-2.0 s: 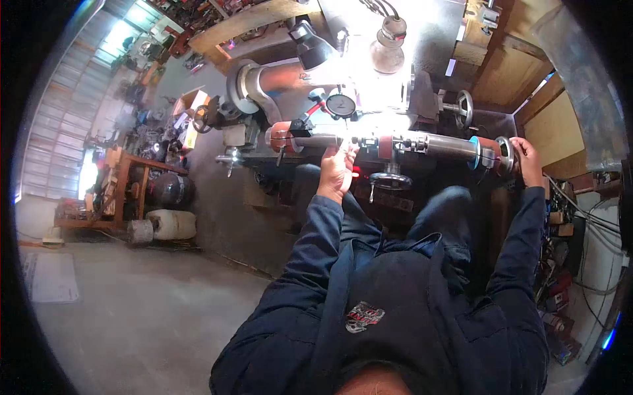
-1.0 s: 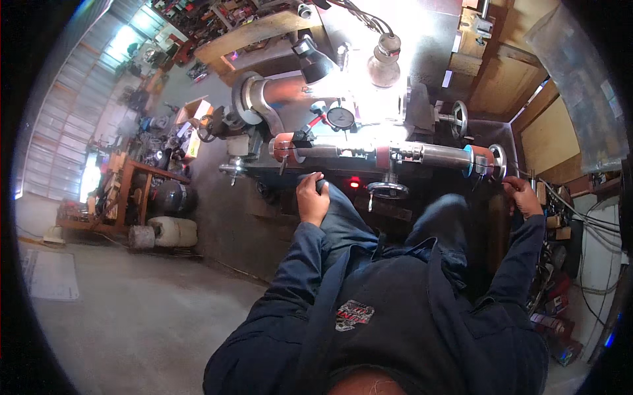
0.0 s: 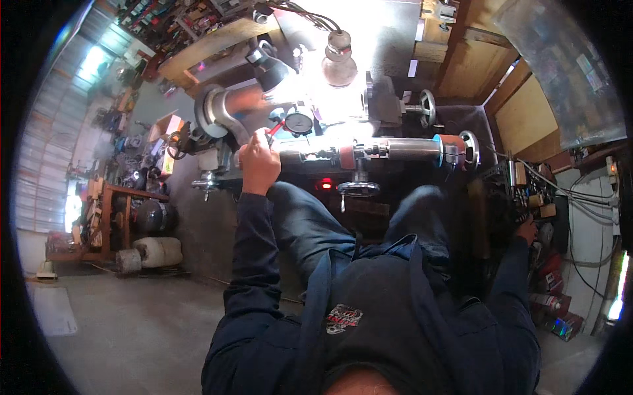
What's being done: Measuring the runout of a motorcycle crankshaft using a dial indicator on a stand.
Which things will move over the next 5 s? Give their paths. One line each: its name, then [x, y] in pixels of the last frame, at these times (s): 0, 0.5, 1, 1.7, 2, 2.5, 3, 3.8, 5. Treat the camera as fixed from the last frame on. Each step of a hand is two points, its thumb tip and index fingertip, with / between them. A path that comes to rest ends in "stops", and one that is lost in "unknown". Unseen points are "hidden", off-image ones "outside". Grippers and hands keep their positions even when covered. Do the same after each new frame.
dial indicator with red arm and magnetic base: [295, 123] [280, 125] [320, 244] [314, 256] stops
left hand: [276, 145]/[269, 130] [272, 138]/[264, 140] [314, 263]/[304, 265] [284, 205]/[279, 200] [330, 164]/[318, 145] [327, 162]/[319, 147] stops
right hand: [522, 216]/[533, 218] [395, 193]/[395, 174] [352, 253]/[344, 219] [483, 137]/[484, 139] [471, 127]/[475, 134] [475, 136]/[475, 129] stops

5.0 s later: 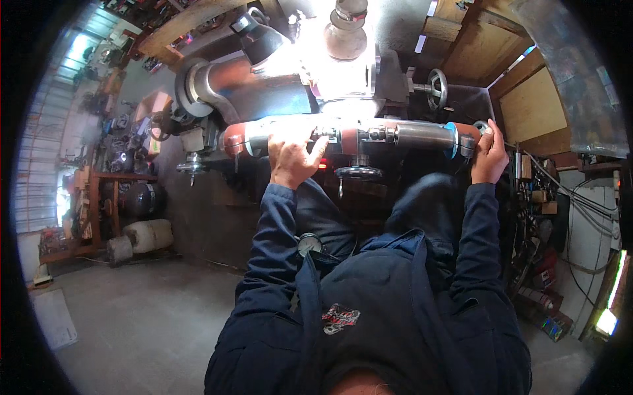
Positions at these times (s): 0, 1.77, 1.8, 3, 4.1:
dial indicator with red arm and magnetic base: [310, 244] [310, 244] [310, 244] [284, 239] [316, 93]
left hand: [326, 140]/[315, 127] [325, 141]/[315, 128] [325, 141]/[315, 128] [288, 285]/[289, 274] [277, 131]/[281, 114]
right hand: [490, 131]/[491, 120] [489, 130]/[490, 119] [489, 130]/[490, 119] [301, 251]/[294, 230] [327, 112]/[336, 89]

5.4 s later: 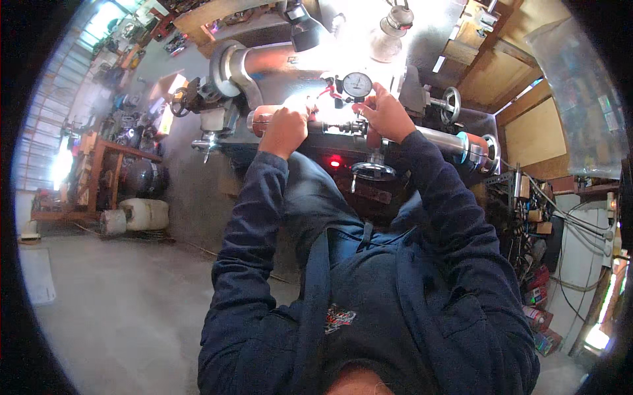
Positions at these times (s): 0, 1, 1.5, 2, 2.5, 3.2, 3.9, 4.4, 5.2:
steel motorcycle crankshaft: [352, 128] [352, 128] [353, 130] [356, 129] [347, 133] [353, 128] [353, 128] [353, 128] [335, 127]
thin L-shaped hex key: hidden hidden hidden hidden hidden hidden hidden [431, 193] [383, 94]
left hand: [304, 118]/[312, 110] [312, 116]/[310, 98] [302, 111]/[302, 94] [349, 132]/[344, 126] [313, 169]/[311, 167] [311, 165]/[307, 164] [327, 170]/[323, 168] [436, 193]/[438, 189] [389, 109]/[382, 106]
right hand: [354, 108]/[372, 89] [477, 123]/[476, 113] [505, 164]/[500, 164] [505, 162]/[498, 161] [495, 137]/[488, 135] [520, 259]/[521, 261] [523, 255]/[524, 257] [437, 204]/[437, 201] [492, 154]/[498, 144]

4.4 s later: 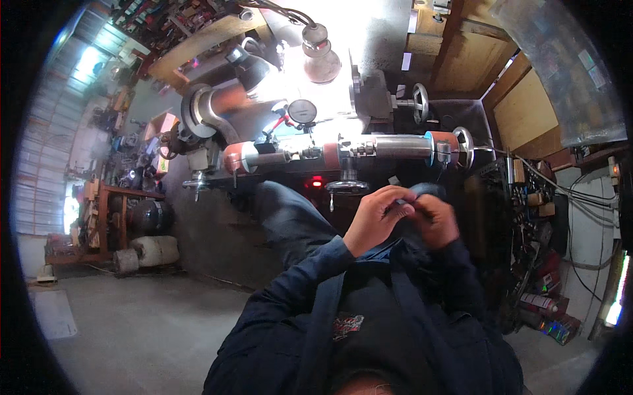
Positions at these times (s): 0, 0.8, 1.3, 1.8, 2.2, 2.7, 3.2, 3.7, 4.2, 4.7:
steel motorcycle crankshaft: [312, 153] [297, 154] [297, 155] [297, 155] [295, 155] [297, 154] [296, 156] [315, 152] stops
thin L-shaped hex key: [404, 201] [336, 112] [343, 114] [340, 113] [330, 124] [332, 121] [339, 126] [274, 135] [288, 137] [303, 132]
left hand: [405, 202]/[408, 197] [345, 125]/[337, 124] [345, 122]/[343, 121] [343, 123]/[343, 123] [343, 127]/[337, 125] [340, 131]/[338, 130] [341, 134]/[343, 133] [283, 135]/[282, 135] [299, 139]/[292, 140] [305, 139]/[303, 140]
right hand: [414, 211]/[414, 208] [467, 147]/[474, 134] [466, 154]/[477, 140] [467, 103]/[475, 105] [465, 131]/[466, 130] [457, 168]/[466, 163] [483, 135]/[492, 129] [457, 117]/[461, 115] [467, 140]/[468, 124] [468, 141]/[469, 124]

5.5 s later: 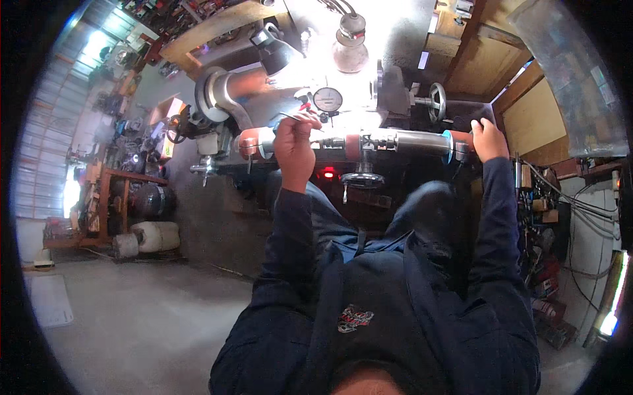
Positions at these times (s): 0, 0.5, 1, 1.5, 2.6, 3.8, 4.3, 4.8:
thin L-shaped hex key: [299, 119] [312, 119] [326, 120] [317, 118] [327, 117] [271, 133] [278, 142] [322, 130]
left hand: [314, 122]/[315, 124] [321, 123]/[316, 123] [328, 126]/[325, 125] [325, 126]/[323, 127] [332, 122]/[323, 111] [244, 121]/[245, 117] [246, 126]/[256, 123] [299, 108]/[305, 109]
right hand: [474, 120]/[483, 119] [472, 165]/[476, 162] [471, 165]/[477, 164] [468, 164]/[477, 164] [468, 164]/[475, 162] [475, 162]/[475, 152] [493, 150]/[491, 144] [484, 153]/[490, 139]

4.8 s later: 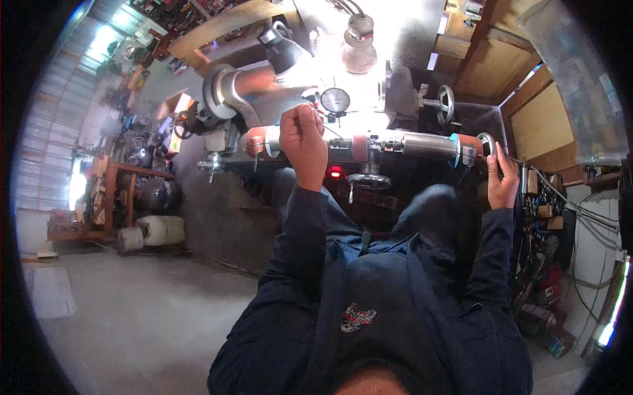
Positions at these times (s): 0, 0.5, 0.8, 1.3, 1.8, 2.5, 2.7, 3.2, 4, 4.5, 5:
left hand: [306, 108]/[312, 109] [319, 109]/[322, 116] [313, 111]/[316, 119] [332, 119]/[337, 118] [321, 120]/[326, 121] [289, 176]/[296, 174] [290, 174]/[297, 172] stops
right hand: [491, 157]/[497, 144] [491, 157]/[497, 144] [491, 157]/[497, 143] [491, 157]/[497, 142] [502, 164]/[500, 158] [485, 158]/[481, 155] [493, 171]/[489, 173] [504, 146]/[500, 149] [487, 146]/[481, 146] [487, 164]/[483, 168] [502, 146]/[497, 147]

